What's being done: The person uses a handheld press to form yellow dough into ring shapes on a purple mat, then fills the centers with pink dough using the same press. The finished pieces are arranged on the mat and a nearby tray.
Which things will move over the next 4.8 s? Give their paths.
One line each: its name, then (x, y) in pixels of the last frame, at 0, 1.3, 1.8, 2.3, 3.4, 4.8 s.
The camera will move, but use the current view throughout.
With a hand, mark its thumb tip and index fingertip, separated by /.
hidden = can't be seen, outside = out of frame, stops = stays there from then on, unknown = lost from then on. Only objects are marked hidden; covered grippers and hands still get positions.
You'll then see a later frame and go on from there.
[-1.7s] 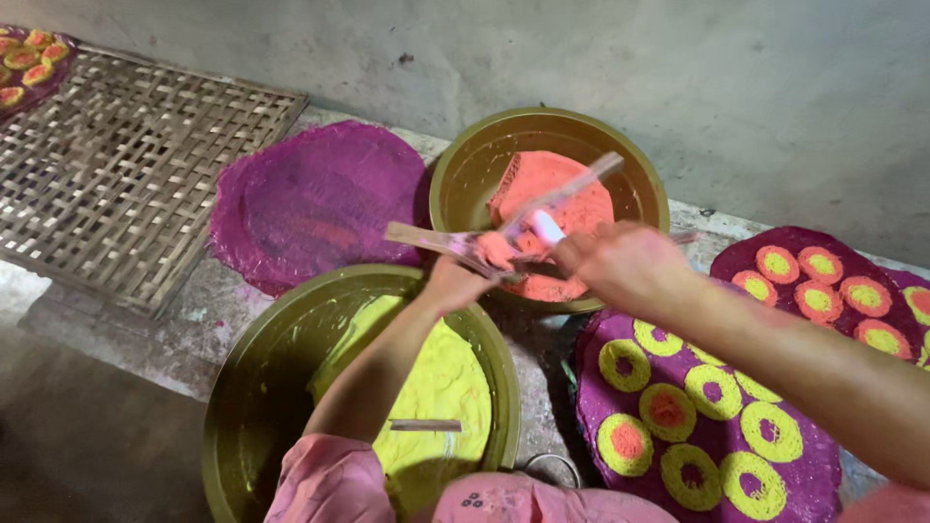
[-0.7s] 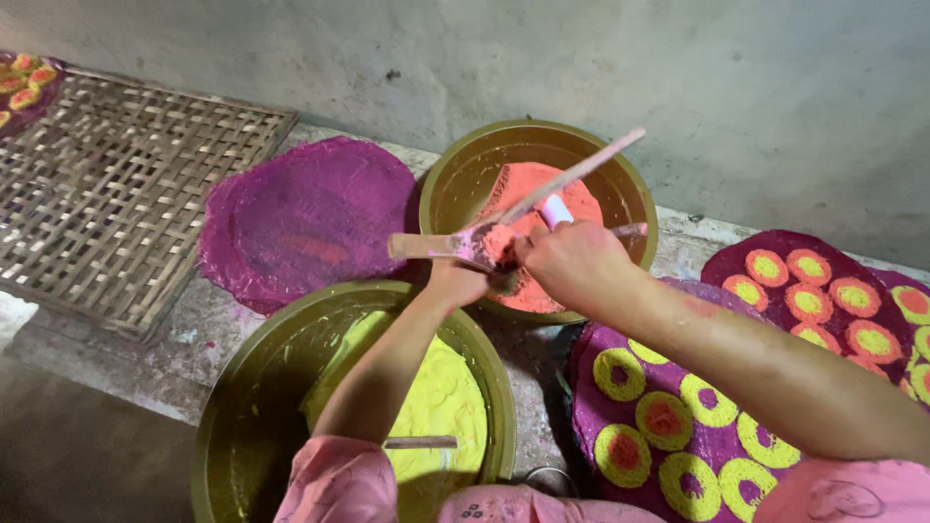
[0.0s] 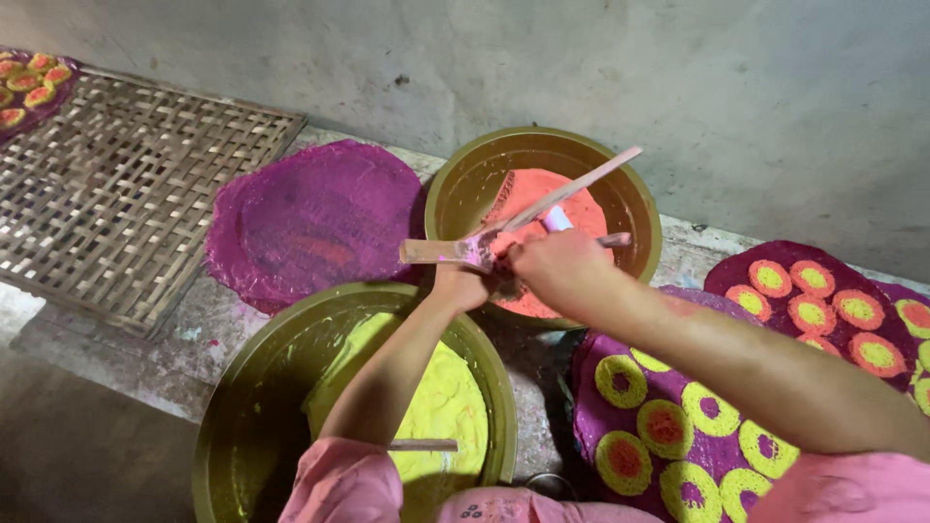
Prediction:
wooden dough press stained pink: (487, 247) (470, 230) (462, 181) (585, 333) (918, 490) (728, 484)
knife smeared with pink dough: hidden (528, 251) (588, 252) (541, 270) stops
left hand: (504, 263)/(499, 225) (484, 242)/(464, 202) (479, 213)/(475, 210) (567, 381)/(560, 358) (574, 452)/(535, 394) (634, 384)/(680, 361)
right hand: (529, 265)/(525, 258) (549, 274)/(539, 256) (600, 234)/(600, 247) (654, 301)/(642, 269) outside/(869, 499) outside/(736, 521)

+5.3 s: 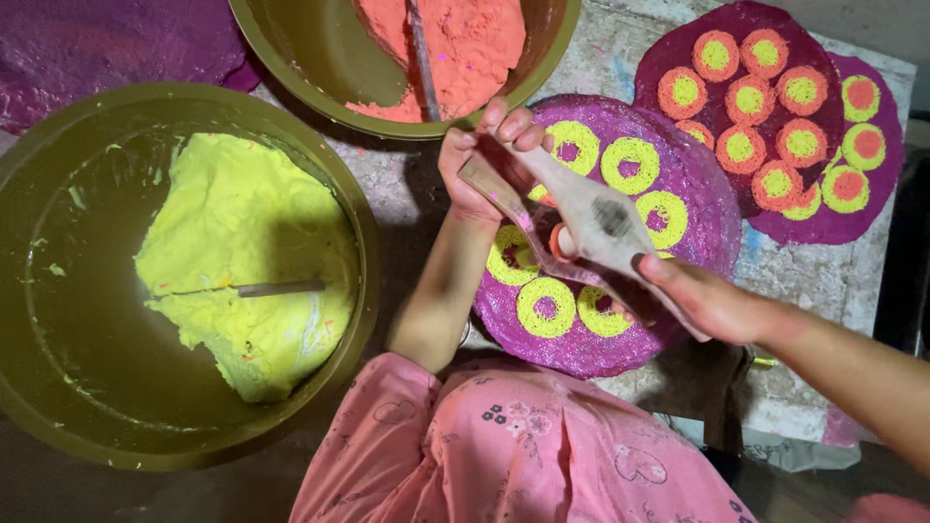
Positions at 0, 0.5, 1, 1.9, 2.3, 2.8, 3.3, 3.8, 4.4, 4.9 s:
wooden dough press stained pink: (596, 232) (577, 231) (626, 285) (698, 303) (684, 300) (754, 292) (734, 271) (692, 222) (670, 209) (712, 199)
left hand: (470, 135)/(489, 124) (451, 125)/(476, 128) (511, 176)/(538, 178) (597, 175)/(619, 181) (593, 170)/(611, 185) (678, 146)/(700, 158) (664, 128)/(681, 154) (590, 77)/(625, 104) (586, 65)/(611, 95) (627, 55)/(650, 93)
right hand: (651, 262)/(611, 284) (618, 260)/(601, 296) (671, 321)/(639, 356) (742, 339)/(695, 364) (715, 338)/(682, 372) (794, 331)/(733, 358) (758, 308)/(723, 343) (731, 250)/(692, 301) (700, 236)/(673, 262) (744, 234)/(720, 270)

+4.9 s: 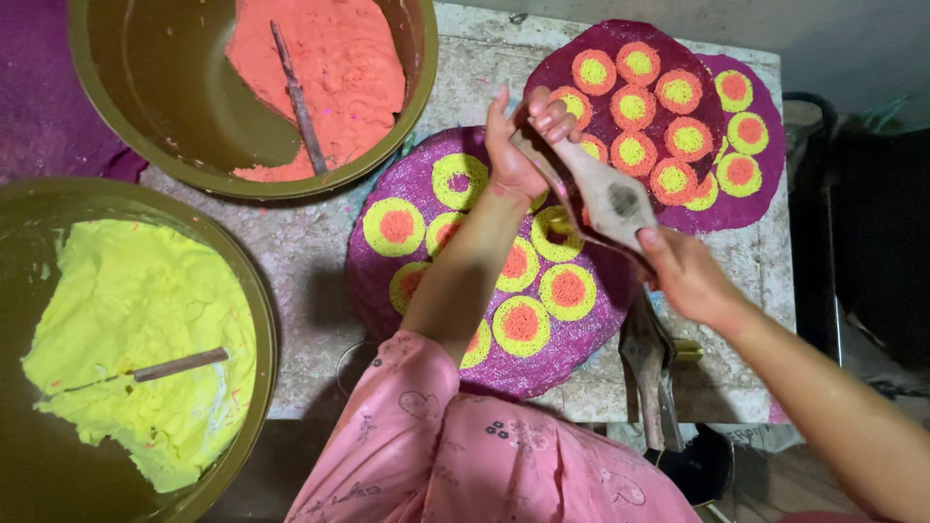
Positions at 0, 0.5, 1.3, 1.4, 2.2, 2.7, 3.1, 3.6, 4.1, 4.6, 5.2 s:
wooden dough press stained pink: (607, 203) (595, 179) (554, 142) (547, 138) (492, 136) (531, 1) (471, 60) (470, 70) stops
purple mesh mat with yellow dough rings: (494, 264) (494, 264) (494, 264) (494, 264) (494, 264) (494, 264) (494, 264) (494, 264) (486, 269) (487, 269) (632, 292)
left hand: (502, 83)/(529, 115) (491, 51)/(531, 72) (440, 30)/(481, 50) (456, 27)/(479, 33) (414, 24)/(428, 55) (352, 274)/(362, 264) (373, 334)/(376, 325) (380, 283)/(362, 252) (380, 266)/(367, 234) (372, 267)/(367, 234) (515, 217)/(533, 170)
right hand: (647, 231)/(640, 268) (640, 204)/(612, 246) (599, 161)/(600, 192) (590, 160)/(580, 198) (534, 152)/(536, 178) (538, 46)/(542, 64) (450, 91)/(498, 65) (566, 146)/(574, 124) (593, 229)/(601, 221) (582, 222)/(594, 209) (730, 248)/(723, 247)

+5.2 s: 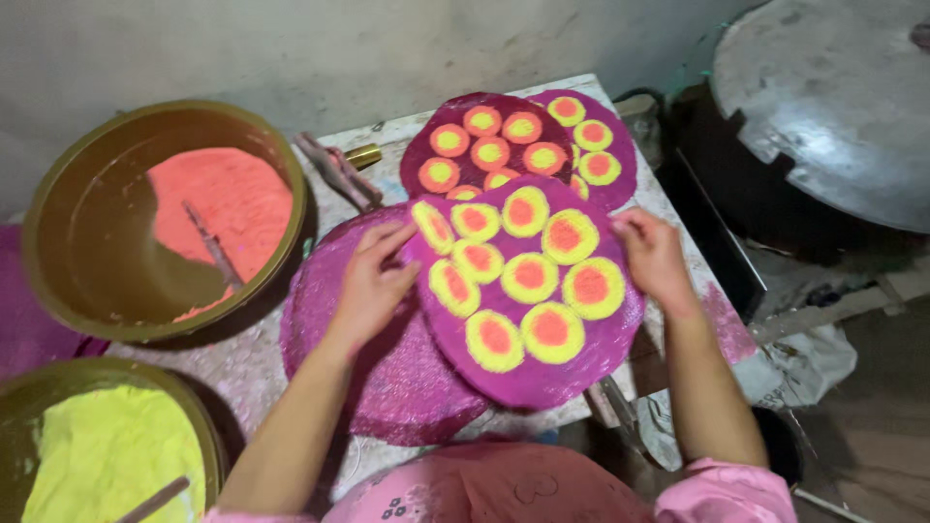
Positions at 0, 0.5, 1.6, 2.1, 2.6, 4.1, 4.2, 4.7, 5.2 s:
grey dough press with brass nozzle: (610, 404) (610, 404) (652, 314) (574, 279) (565, 287) outside (152, 501) outside outside
purple mesh mat with yellow dough rings: (526, 288) (600, 231) (598, 230) (598, 230) (598, 230) hidden hidden hidden hidden
thin white ring mold: (343, 453) (343, 453) (343, 453) (358, 459) (394, 363) (309, 409) stops
left hand: (418, 267)/(415, 224) (535, 192)/(547, 160) (342, 434)/(319, 400) (357, 455)/(352, 445) (397, 358)/(372, 343) outside/(237, 491) (191, 514)/(202, 489) outside outside
right hand: (615, 222)/(612, 223) (688, 206)/(690, 207) (643, 389)/(651, 366) (575, 342)/(548, 313) (567, 348)/(562, 359) (99, 415)/(18, 437) (69, 489)/outside (44, 517)/outside (90, 502)/outside

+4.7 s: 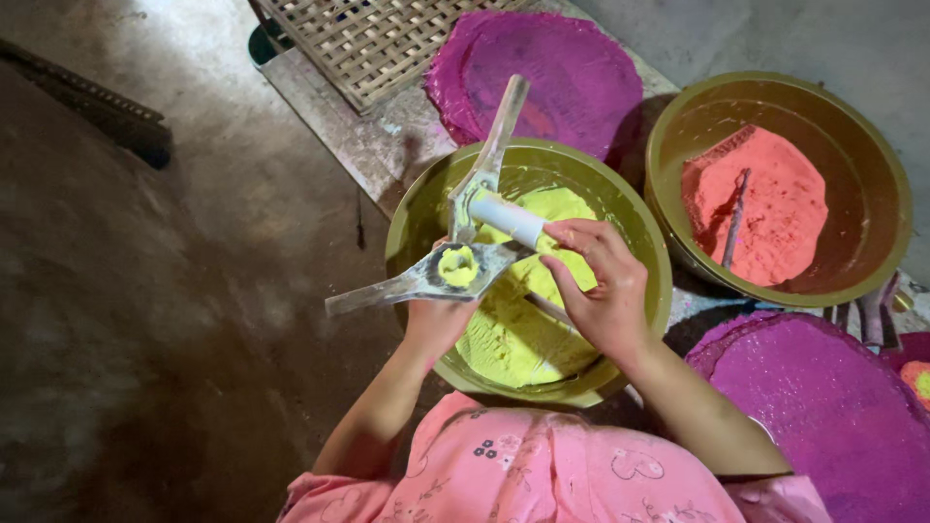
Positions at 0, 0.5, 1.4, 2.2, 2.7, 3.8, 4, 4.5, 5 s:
grey dough press with brass nozzle: (462, 259) (466, 264) (434, 276) (509, 308) (500, 285) (465, 238) (446, 212) (422, 188) (571, 294)
knife smeared with yellow dough: (545, 305) (545, 305) (573, 374) (544, 320) (564, 280) (495, 240) (526, 290) (527, 301) hidden
left hand: (486, 279)/(469, 246) (485, 271)/(455, 226) (460, 279)/(432, 245) (537, 337)/(539, 281) (522, 305)/(515, 248) (482, 239)/(446, 189) (469, 230)/(453, 191) (448, 215)/(425, 187) (543, 342)/(553, 280)
right hand: (545, 261)/(551, 229) (570, 287)/(520, 256) (595, 377)/(565, 352) (564, 330)/(558, 314) (645, 297)/(609, 279) (537, 284)/(524, 240) (553, 303)/(540, 271) (553, 321)/(532, 285) (687, 271)/(704, 165)

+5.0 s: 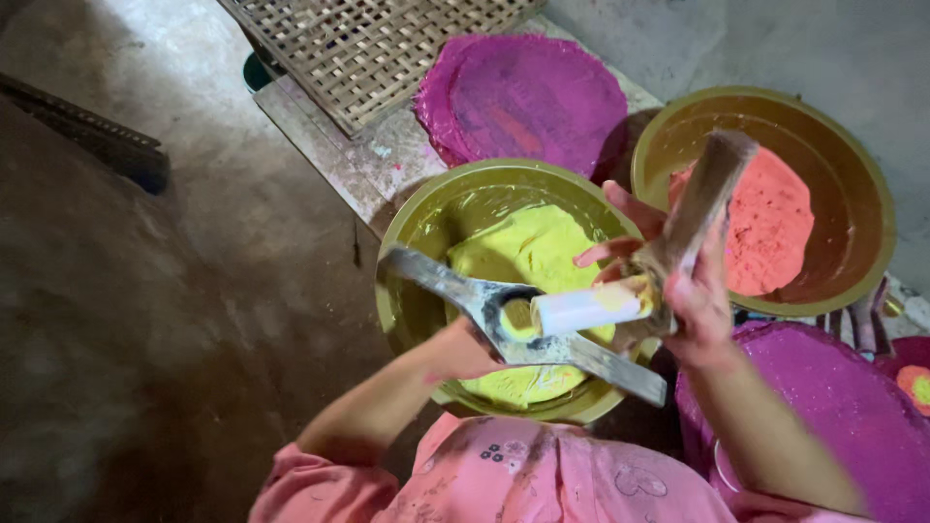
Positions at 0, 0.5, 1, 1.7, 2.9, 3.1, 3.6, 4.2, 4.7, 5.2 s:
grey dough press with brass nozzle: (559, 312) (522, 352) (811, 431) (794, 484) (771, 482) outside outside outside outside (813, 482)
thin white ring mold: (734, 465) (734, 465) (734, 465) (734, 465) (734, 465) (734, 465) (740, 425) (731, 435) (729, 457) (729, 457)
left hand: (535, 360)/(544, 298) (546, 394)/(547, 371) (782, 315)/(838, 248) (707, 336)/(731, 340) (704, 341)/(728, 348) (745, 422)/(768, 394) (693, 456)/(719, 369) (682, 438)/(693, 431) (709, 466)/(739, 435) (738, 315)/(761, 351)
right hand: (667, 291)/(679, 185) (568, 388)/(568, 323) outside/(759, 470) outside outside outside outside outside outside outside

